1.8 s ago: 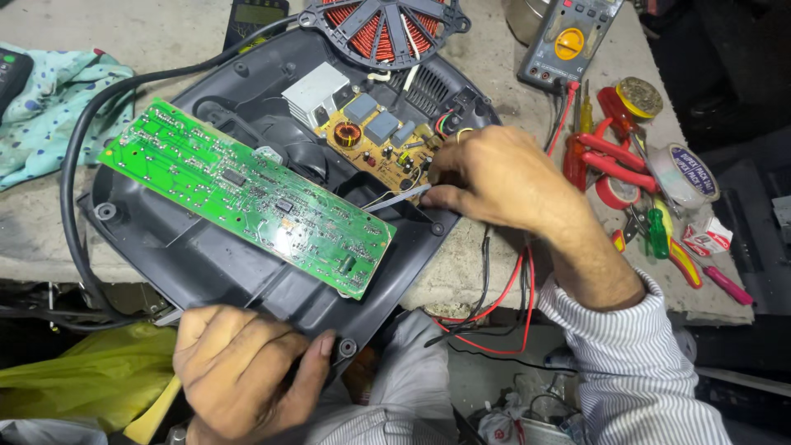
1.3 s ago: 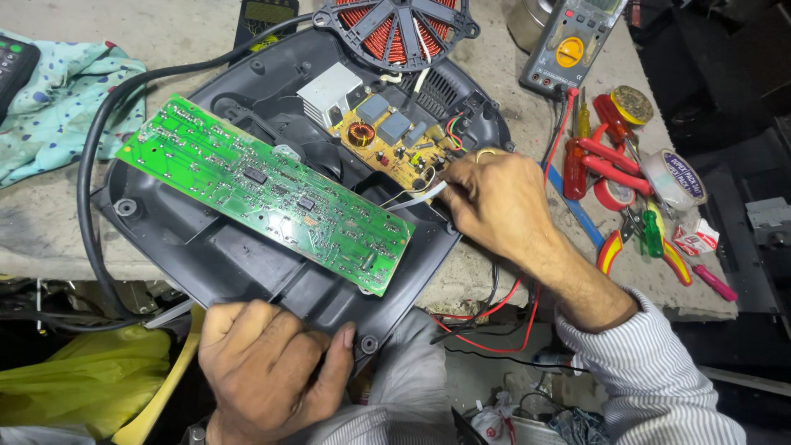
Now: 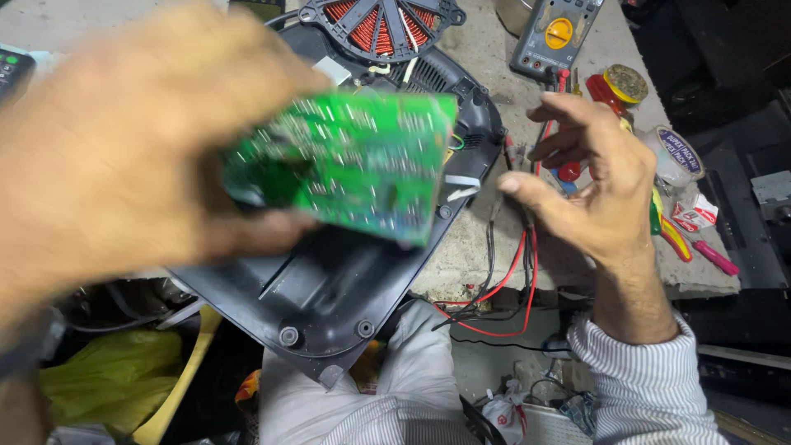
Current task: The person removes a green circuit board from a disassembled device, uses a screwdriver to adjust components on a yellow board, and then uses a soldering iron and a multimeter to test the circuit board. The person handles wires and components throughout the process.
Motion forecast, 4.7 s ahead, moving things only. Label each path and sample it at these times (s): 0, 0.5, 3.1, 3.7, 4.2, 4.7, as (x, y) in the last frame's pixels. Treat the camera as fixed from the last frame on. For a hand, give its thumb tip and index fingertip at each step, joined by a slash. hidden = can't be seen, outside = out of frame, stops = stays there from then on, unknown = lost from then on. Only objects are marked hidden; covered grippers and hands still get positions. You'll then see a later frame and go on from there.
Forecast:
long green circuit board: (334, 161) hidden hidden hidden outside outside
black plastic cooktop base with fan: (321, 247) (321, 247) (321, 247) (321, 247) (302, 191) (317, 196)
pair of multimeter probes with red and black leads: (509, 204) (514, 162) (545, 133) (536, 194) stops
thick black power cord: (104, 123) (104, 123) (229, 54) (184, 79) (137, 105) (137, 105)
left hand: (296, 222)/(303, 89) (191, 39)/outside (213, 63)/(200, 46) unknown
right hand: (507, 175)/(547, 108) (515, 164)/(528, 160) (555, 174)/(588, 158) (633, 157)/(639, 155) (579, 182)/(558, 157) (685, 119)/(686, 110)

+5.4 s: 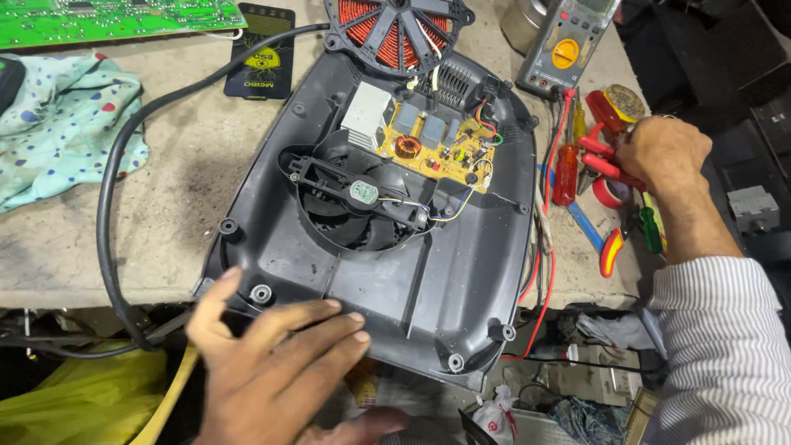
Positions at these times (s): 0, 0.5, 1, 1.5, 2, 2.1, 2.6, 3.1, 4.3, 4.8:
long screwdriver with translucent red handle: (611, 121) (695, 34) (475, 22) (464, 38) (453, 68) (451, 69) (439, 58) (445, 43) (425, 45) (434, 41)
left hand: (398, 393)/(355, 327) (450, 76)/(447, 39) (432, 105)/(432, 86) (416, 111)/(404, 104) (426, 102)/(424, 98) (429, 104)/(442, 107) (429, 122)/(435, 113) (439, 118)/(416, 108) (444, 67)/(417, 132) (443, 66)/(417, 111)
right hand: (629, 138)/(644, 144) (681, 47)/(694, 24) (488, 10)/outside (476, 35)/(500, 3) outside/(545, 18) outside/(551, 18) outside/(487, 25) outside/(519, 39) (411, 161)/(428, 139) (428, 146)/(440, 131)

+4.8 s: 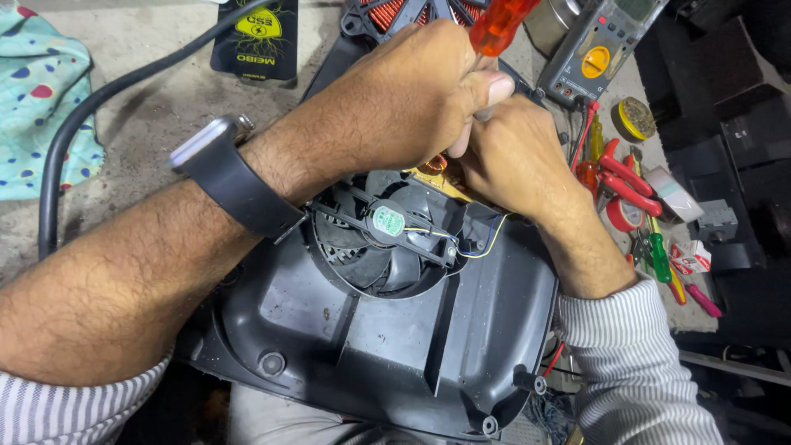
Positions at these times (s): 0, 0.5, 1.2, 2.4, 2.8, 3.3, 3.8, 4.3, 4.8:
long screwdriver with translucent red handle: (488, 43) (499, 36) (523, 31) hidden (513, 72) (464, 48) (484, 67) (500, 61) (513, 38)
left hand: (499, 78)/(455, 126) (505, 75)/(462, 106) (519, 83)/(480, 92) (482, 128)/(466, 115) (475, 156)/(436, 133) (450, 137)/(420, 111) (459, 166)/outside (447, 156)/(451, 9) (416, 128)/(459, 41)
right hand: (448, 157)/(462, 140) (443, 173)/(458, 143) (447, 176)/(453, 145) unknown

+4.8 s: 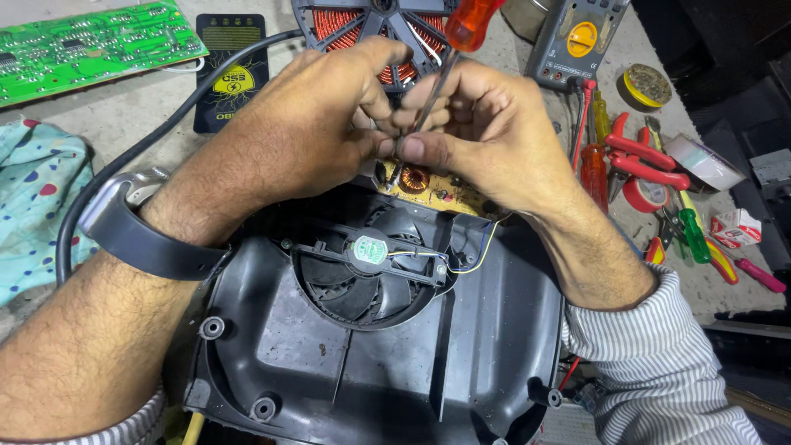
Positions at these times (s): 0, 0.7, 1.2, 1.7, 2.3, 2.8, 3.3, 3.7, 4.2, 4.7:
yellow circuit board with heatsink and green underside: (433, 185) (433, 185) (433, 185) (433, 185) (435, 168) (416, 172) (439, 155) (446, 135) (436, 168) (432, 168)
long screwdriver with translucent red handle: (462, 40) (545, 22) (583, 20) (685, 24) (681, 44) (692, 57) (682, 63) outside (673, 100) (594, 148)
left hand: (386, 147)/(409, 55) (380, 166)/(415, 83) (328, 80)/(350, 56) (317, 121)/(318, 53) (363, 182)/(364, 97) (350, 198)/(336, 106) (369, 153)/(347, 45) (393, 64)/(337, 111) (391, 159)/(353, 120) (379, 190)/(364, 115)
right hand: (412, 138)/(411, 112) (478, 95)/(481, 73) (552, 36)/(565, 10) (639, 9)/(621, 5) (628, 14)/(612, 11) (607, 38)/(592, 39) (623, 47)/(594, 45) (673, 10)/(655, 32) (635, 126)/(647, 110) (519, 197)/(526, 169)

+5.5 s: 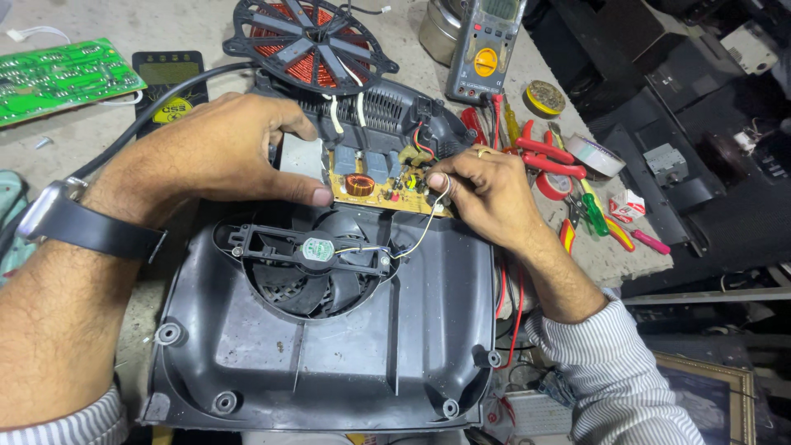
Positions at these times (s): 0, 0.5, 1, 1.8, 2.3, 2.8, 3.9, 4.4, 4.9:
yellow circuit board with heatsink and green underside: (368, 176) (371, 176) (378, 172) (378, 114) (376, 126) (375, 135) (380, 138) (395, 145) (402, 149)
left hand: (324, 200)/(306, 140) (326, 205)/(328, 145) (332, 176)/(319, 142) (304, 42)/(283, 114) (311, 53)/(276, 98) (312, 67)/(279, 106) (320, 60)/(286, 100) (352, 87)/(313, 113) (343, 180)/(291, 140)
right hand: (432, 179)/(438, 172) (439, 174)/(449, 172) (445, 247)/(455, 242) (448, 161)/(456, 61) (457, 179)/(452, 93) (465, 173)/(447, 107) (463, 158)/(445, 105) (431, 36)/(412, 41) (422, 38)/(401, 51)

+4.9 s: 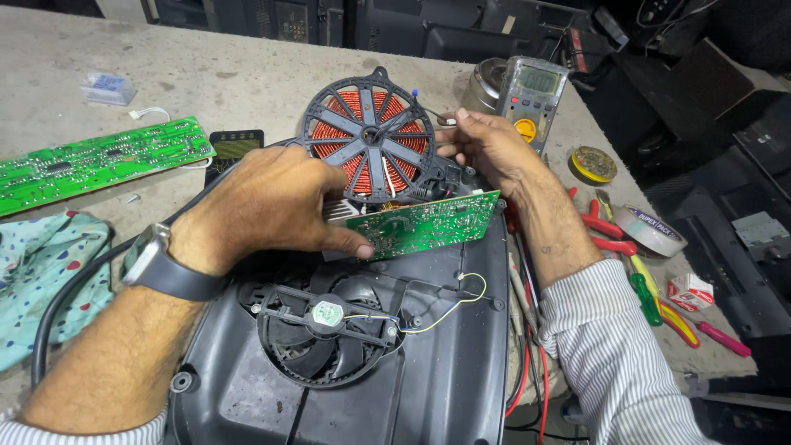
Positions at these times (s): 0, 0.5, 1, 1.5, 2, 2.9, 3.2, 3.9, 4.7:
yellow circuit board with heatsink and green underside: (418, 226) (416, 233) (415, 234) (410, 240) stops
soldering iron with pale blue handle: (680, 418) (680, 418) (680, 418) (680, 418) outside (649, 188) (638, 181) (691, 165) (454, 147)
left hand: (362, 250)/(321, 209) (340, 269)/(323, 218) (336, 269)/(315, 216) (303, 176)/(273, 148) unknown
right hand: (462, 111)/(443, 121) (460, 113)/(442, 122) (627, 36)/(603, 34) (679, 412)/(618, 393) outside (640, 187)/(641, 168) (630, 187)/(635, 165) (722, 156)/(706, 148) (463, 141)/(460, 133)

